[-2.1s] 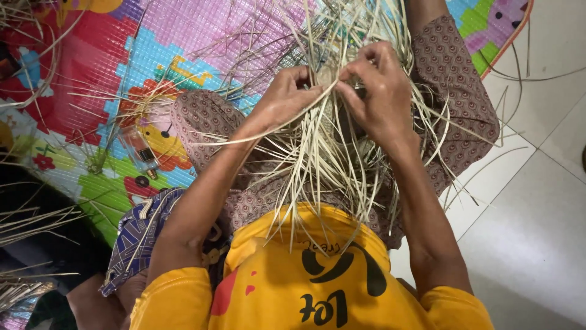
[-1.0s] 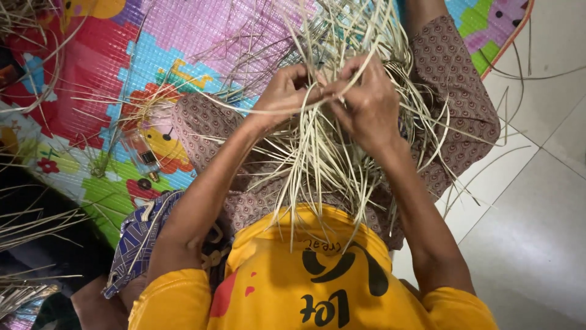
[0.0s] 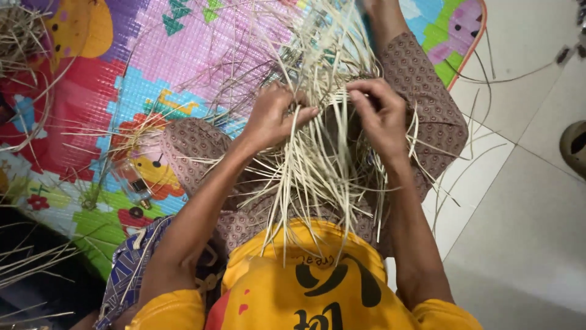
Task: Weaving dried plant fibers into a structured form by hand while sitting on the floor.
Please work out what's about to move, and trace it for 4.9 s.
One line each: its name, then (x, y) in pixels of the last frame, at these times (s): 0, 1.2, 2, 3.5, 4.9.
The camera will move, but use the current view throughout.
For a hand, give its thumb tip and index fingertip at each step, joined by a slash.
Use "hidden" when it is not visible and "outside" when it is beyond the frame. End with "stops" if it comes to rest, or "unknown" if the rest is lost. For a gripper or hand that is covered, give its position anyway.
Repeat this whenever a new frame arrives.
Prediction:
partly woven dried fiber basket: (341, 133) (338, 132) (350, 118) (346, 128) (350, 135)
left hand: (312, 111)/(304, 110) (191, 14)/(214, 36) (298, 89)/(295, 91) (300, 102)/(304, 105) (302, 117)/(307, 106)
right hand: (351, 95)/(349, 86) (290, 163)/(290, 157) (308, 154)/(307, 144) (344, 138)/(342, 118) (320, 156)/(324, 140)

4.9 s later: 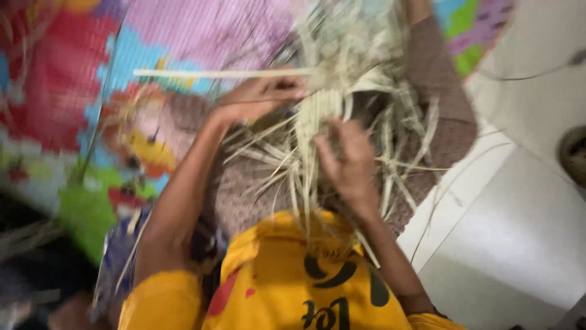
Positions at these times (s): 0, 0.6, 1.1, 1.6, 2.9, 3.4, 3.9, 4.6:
partly woven dried fiber basket: (353, 115) (345, 110) (456, 125) (421, 117) (439, 109) (430, 110) (402, 115) (375, 116)
left hand: (302, 92)/(308, 80) (265, 83)/(269, 67) (381, 144)/(390, 135) (363, 135)/(368, 136) (381, 158)/(392, 152) (383, 137)/(395, 132) (364, 155)/(353, 158) (319, 143)/(314, 143)
right hand: (318, 137)/(324, 119) (322, 142)/(341, 112) (385, 173)/(441, 94) (380, 143)/(373, 130) outside (403, 156)/(394, 154) (380, 154)/(378, 149) (580, 135)/outside

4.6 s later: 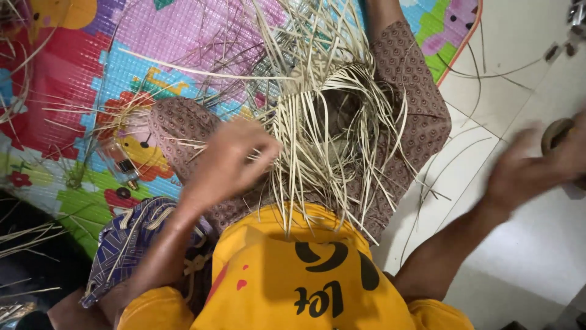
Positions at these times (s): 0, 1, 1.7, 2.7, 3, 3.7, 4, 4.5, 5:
partly woven dried fiber basket: (330, 119) (322, 112) (329, 117) (323, 115) (323, 112) (318, 111) (320, 110) stops
left hand: (275, 148)/(273, 149) (282, 97)/(267, 81) (311, 90)/(284, 89) (312, 95)/(283, 72) (309, 93)/(300, 74) (316, 92)/(301, 83) (311, 83)/(302, 76) (312, 78)/(301, 79) (304, 91)/(297, 100)
right hand: (532, 128)/(558, 120) (441, 110)/(438, 104) (308, 137)/(309, 116) (318, 91)/(314, 81) (321, 51)/(325, 61) (319, 87)/(316, 77) (314, 85)/(313, 77) (365, 150)/(369, 151) (315, 110)/(317, 105)

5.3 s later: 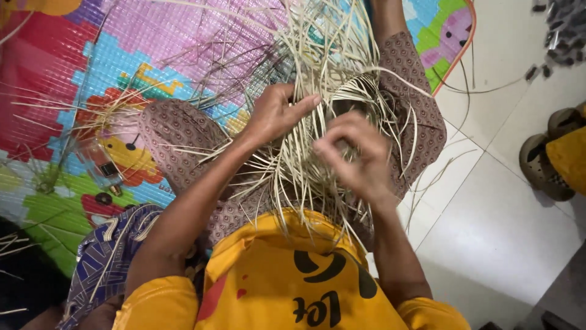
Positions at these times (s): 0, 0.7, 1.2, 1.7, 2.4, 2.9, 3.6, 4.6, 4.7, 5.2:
partly woven dried fiber basket: (334, 119) (339, 126) (337, 126) (345, 124) (334, 116) (325, 117) (323, 114) stops
left hand: (313, 99)/(306, 110) (329, 98)/(315, 82) (312, 101)/(291, 115) (298, 102)/(286, 110) (305, 86)/(282, 96) (303, 95)/(293, 97) (302, 93)/(293, 95) (303, 85)/(299, 83) (301, 83)/(295, 82) (302, 90)/(285, 95)
right hand: (315, 142)/(322, 143) (251, 185)/(252, 166) (237, 166)/(233, 127) (244, 173)/(238, 131) (337, 124)/(333, 118) (318, 107)/(329, 69) (309, 104)/(311, 99) (306, 80)/(313, 79) (303, 87)/(311, 91) (314, 63)/(315, 62)

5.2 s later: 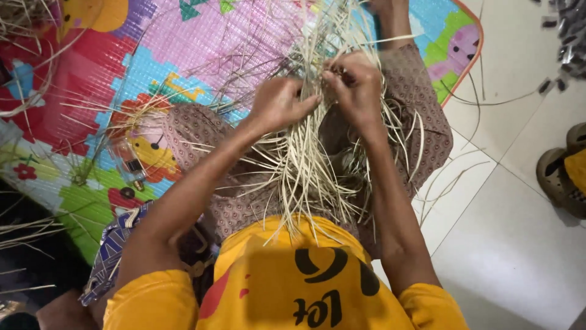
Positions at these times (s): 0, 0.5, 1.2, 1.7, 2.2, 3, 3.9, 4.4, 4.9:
left hand: (315, 96)/(299, 101) (299, 105)/(299, 111) (296, 104)/(292, 106) (299, 104)/(306, 101) (308, 96)/(299, 90) (293, 100)/(296, 86) (303, 97)/(300, 92) (300, 102)/(300, 92) (307, 96)/(302, 98)
right hand: (327, 71)/(328, 70) (330, 116)/(330, 103) (312, 105)/(308, 104) (309, 100)/(307, 99) (309, 92)/(309, 90) (304, 95)/(305, 99) (307, 105)/(302, 106) (313, 73)/(317, 61) (307, 95)/(314, 97)

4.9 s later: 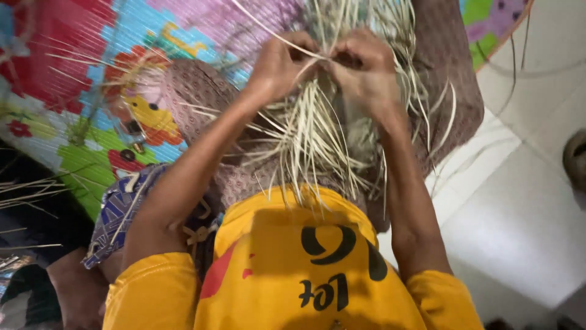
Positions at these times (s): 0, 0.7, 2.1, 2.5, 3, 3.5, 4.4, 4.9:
partly woven dried fiber basket: (343, 92) (345, 89) (351, 90) (346, 88) (358, 89) (352, 94) (355, 95) (358, 96)
left hand: (323, 62)/(316, 64) (327, 57)/(310, 67) (327, 64)/(322, 69) (323, 62)/(327, 60) (341, 53)/(328, 54) (341, 66)/(328, 46) (334, 68)/(331, 55) (340, 72)/(331, 64)
right hand: (323, 61)/(332, 64) (329, 59)/(327, 61) (337, 49)/(336, 50) (330, 69)/(330, 70) (324, 110)/(318, 103) (360, 67)/(361, 52) (351, 71)/(356, 59) (363, 52)/(369, 48)

